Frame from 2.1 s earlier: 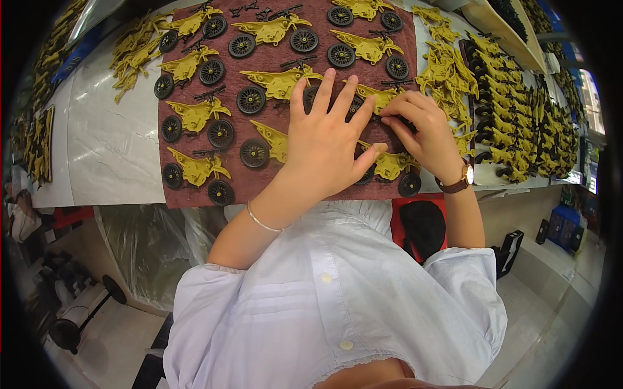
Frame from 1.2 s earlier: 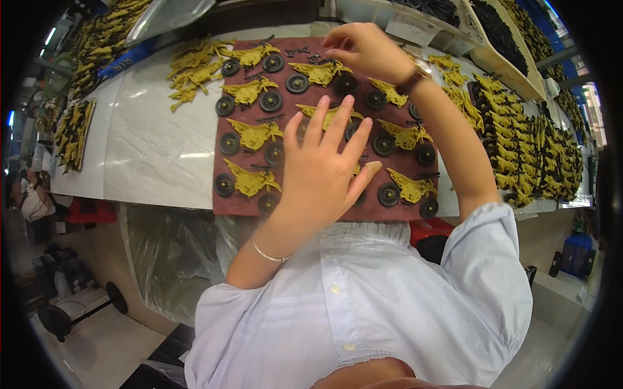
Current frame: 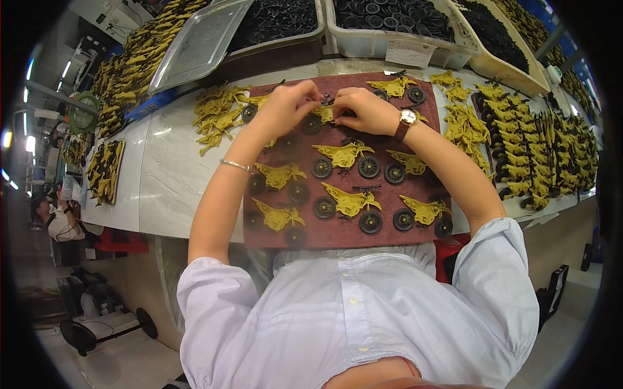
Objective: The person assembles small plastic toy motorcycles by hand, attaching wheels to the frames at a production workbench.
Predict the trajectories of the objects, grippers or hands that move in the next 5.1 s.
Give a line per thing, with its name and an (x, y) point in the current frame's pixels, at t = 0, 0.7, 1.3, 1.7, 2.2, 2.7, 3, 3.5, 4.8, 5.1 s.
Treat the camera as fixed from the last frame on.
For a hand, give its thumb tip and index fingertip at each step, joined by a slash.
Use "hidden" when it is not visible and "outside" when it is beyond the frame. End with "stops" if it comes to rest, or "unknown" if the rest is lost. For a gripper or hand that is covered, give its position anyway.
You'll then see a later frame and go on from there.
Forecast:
left hand: (318, 106)/(316, 97) (316, 129)/(320, 117) (316, 129)/(320, 121) (320, 115)/(320, 107) (374, 98)/(375, 84) (391, 114)/(391, 91) (327, 93)/(328, 88) (341, 78)/(337, 75) (395, 145)/(398, 129) (390, 135)/(396, 125)
right hand: (342, 122)/(339, 117) (338, 124)/(337, 119) (339, 126)/(338, 124) (344, 124)/(343, 120) (391, 94)/(391, 88) (401, 99)/(401, 97) (402, 98)/(402, 95) (399, 93)/(397, 80) (407, 137)/(405, 132) (410, 136)/(409, 129)

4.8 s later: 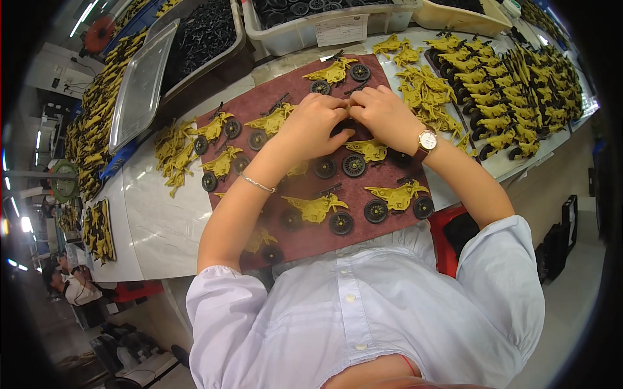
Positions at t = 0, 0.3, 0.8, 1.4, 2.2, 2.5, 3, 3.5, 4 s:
yellow toy motorcycle with black wheels: hidden (352, 106) (350, 106) (353, 110) (361, 96) (343, 90) (333, 142) (331, 158) (342, 176)
yellow plastic motorcycle frame half: hidden hidden hidden hidden (429, 94) (389, 80) (330, 139) (328, 157) (339, 179)
left hand: (348, 134)/(348, 116) (341, 124)/(346, 111) (326, 108)/(321, 102) (336, 113)/(335, 102) (339, 84)/(344, 88) (316, 77)/(332, 81) (285, 128)/(315, 120) (299, 148)/(315, 142) (323, 180)/(322, 160)
right hand: (361, 120)/(358, 115) (362, 119)/(360, 112) (439, 98)/(443, 86) (451, 101)/(453, 95) (437, 95)/(439, 88) (411, 92)/(415, 77) (363, 140)/(357, 125) (359, 160)/(353, 144) (363, 178)/(349, 157)

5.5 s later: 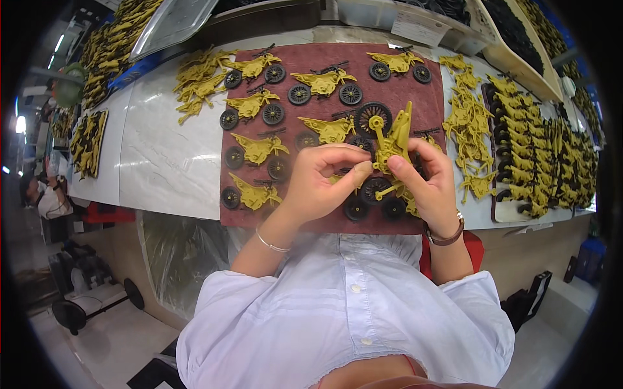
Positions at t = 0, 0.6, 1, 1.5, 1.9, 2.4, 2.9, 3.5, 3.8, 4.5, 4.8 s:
yellow toy motorcycle with black wheels: (389, 149) (386, 157) (389, 163) (389, 165) (389, 167) (390, 167) (391, 166) (375, 166) (374, 168) (394, 168) (394, 169)
yellow plastic motorcycle frame half: (388, 149) (385, 157) (388, 162) (388, 165) (388, 166) (389, 167) (390, 166) (375, 166) (374, 168) (393, 168) (393, 169)
left hand: (365, 172)/(370, 164) (361, 166)/(361, 165) (365, 183)/(362, 172) (362, 172)/(360, 160) (360, 172)/(360, 164) (358, 178)/(362, 166) (357, 183)/(360, 171) (354, 180)/(350, 173) (349, 179)/(347, 176) (362, 189)/(366, 178) (367, 191)/(367, 177)
right hand: (392, 160)/(389, 149) (383, 169)/(382, 155) (382, 178)/(382, 160) (381, 181)/(381, 163) (381, 182)/(381, 164) (382, 182)/(383, 164) (383, 183)/(382, 161) (377, 185)/(376, 165) (373, 189)/(375, 169) (387, 188)/(384, 163) (384, 187)/(383, 166)

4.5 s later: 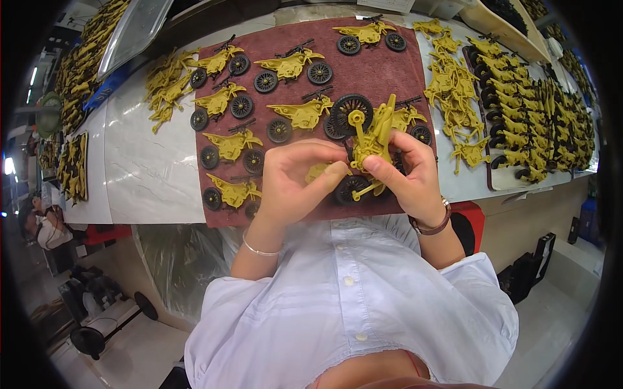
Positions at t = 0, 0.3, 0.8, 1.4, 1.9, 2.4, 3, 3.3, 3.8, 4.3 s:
yellow toy motorcycle with black wheels: (372, 144) (372, 145) (365, 146) (370, 146) (388, 160) (375, 154) (358, 160) (360, 158) (365, 158) (345, 172)
yellow plastic motorcycle frame half: (371, 144) (371, 145) (365, 146) (370, 146) (388, 164) (375, 157) (358, 161) (360, 159) (365, 160) (344, 177)
left hand: (340, 171)/(343, 159) (346, 172)/(343, 157) (339, 159)/(338, 157) (335, 161)/(337, 154) (347, 184)/(352, 165) (339, 171)/(341, 160) (335, 174)/(333, 163) (333, 171)/(328, 164) (336, 184)/(333, 160) (343, 179)/(341, 152)
right hand: (366, 167)/(360, 140) (362, 166)/(360, 143) (358, 165)/(357, 145) (362, 165)/(358, 144) (366, 188)/(368, 150) (358, 184)/(357, 149) (347, 185)/(345, 152) (348, 183)/(347, 153) (353, 180)/(350, 151) (346, 197)/(342, 158)

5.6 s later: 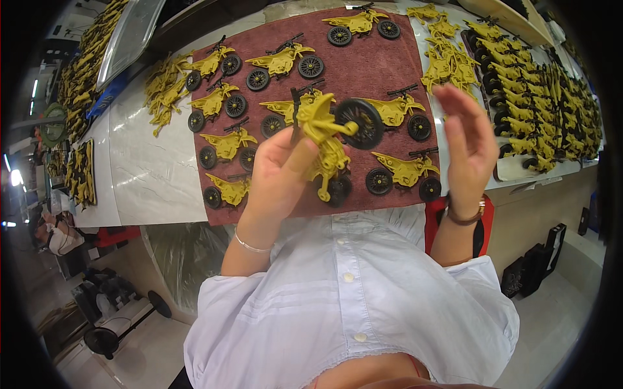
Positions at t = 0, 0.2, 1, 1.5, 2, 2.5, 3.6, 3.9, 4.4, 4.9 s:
yellow toy motorcycle with black wheels: (324, 141) (314, 141) (378, 64) stops
yellow toy motorcycle with black wheels: (393, 110) (393, 110) (393, 110) (393, 110) (401, 109) (386, 93) (379, 160) (380, 158) (386, 162) (388, 134)
yellow plastic motorcycle frame half: (326, 144) (314, 143) (378, 64) stops
yellow plastic motorcycle frame half: (471, 140) (471, 140) (472, 145) (466, 155) (485, 161) (465, 149) (377, 158) (378, 159) (383, 163) (383, 135)
left hand: (306, 145)/(329, 128) (299, 146)/(323, 123) (384, 73)/(374, 49) (366, 125)/(368, 99) (384, 104)/(378, 102) (362, 83)/(366, 91) (340, 125)/(377, 136) (367, 151)/(376, 142) (372, 167)/(377, 148) (363, 165)/(365, 149)
right hand: (438, 122)/(448, 89) (468, 122)/(487, 104) (458, 163)/(476, 148) (459, 173)/(477, 150) (480, 167)/(499, 150) (484, 169)/(485, 153) (420, 174)/(406, 155) (415, 176)/(401, 157) (408, 169)/(403, 134) (409, 161)/(415, 127)

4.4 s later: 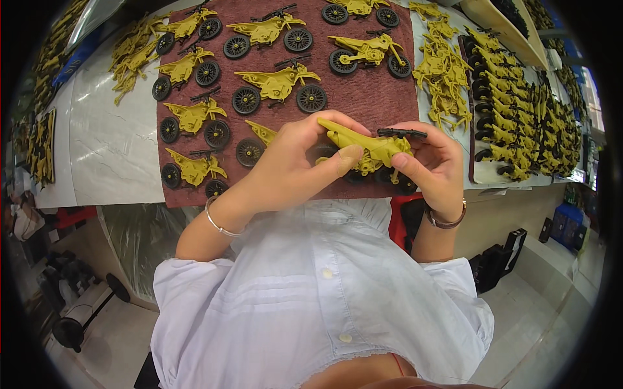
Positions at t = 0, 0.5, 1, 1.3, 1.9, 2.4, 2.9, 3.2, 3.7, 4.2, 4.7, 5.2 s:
yellow toy motorcycle with black wheels: (373, 152) (380, 122) (378, 138) (382, 140) (373, 149) (361, 159) (369, 154) (375, 133) (388, 154) (402, 150) (397, 153) (394, 105)
yellow plastic motorcycle frame half: (372, 153) (379, 122) (377, 138) (381, 140) (372, 151) (359, 162) (368, 156) (375, 136) (387, 160) (400, 155) (396, 157) (394, 107)
left hand: (357, 155)/(364, 136) (347, 152)/(351, 134) (346, 155)/(345, 147) (351, 157)/(348, 148) (358, 158)/(355, 135) (358, 172)/(357, 135) (344, 150)/(343, 116) (344, 140)/(338, 107) (371, 175)/(377, 147) (380, 165)/(391, 135) (399, 174)/(403, 136) (385, 118)/(395, 81)
right hand: (393, 161)/(392, 124) (398, 153)/(407, 119) (369, 156)/(377, 128) (371, 157)/(383, 129) (356, 174)/(370, 143) (356, 174)/(367, 152) (384, 174)/(398, 134) (394, 153)/(406, 112) (394, 168)/(412, 130) (422, 167)/(436, 125) (439, 155)/(429, 135) (451, 123)/(464, 109)

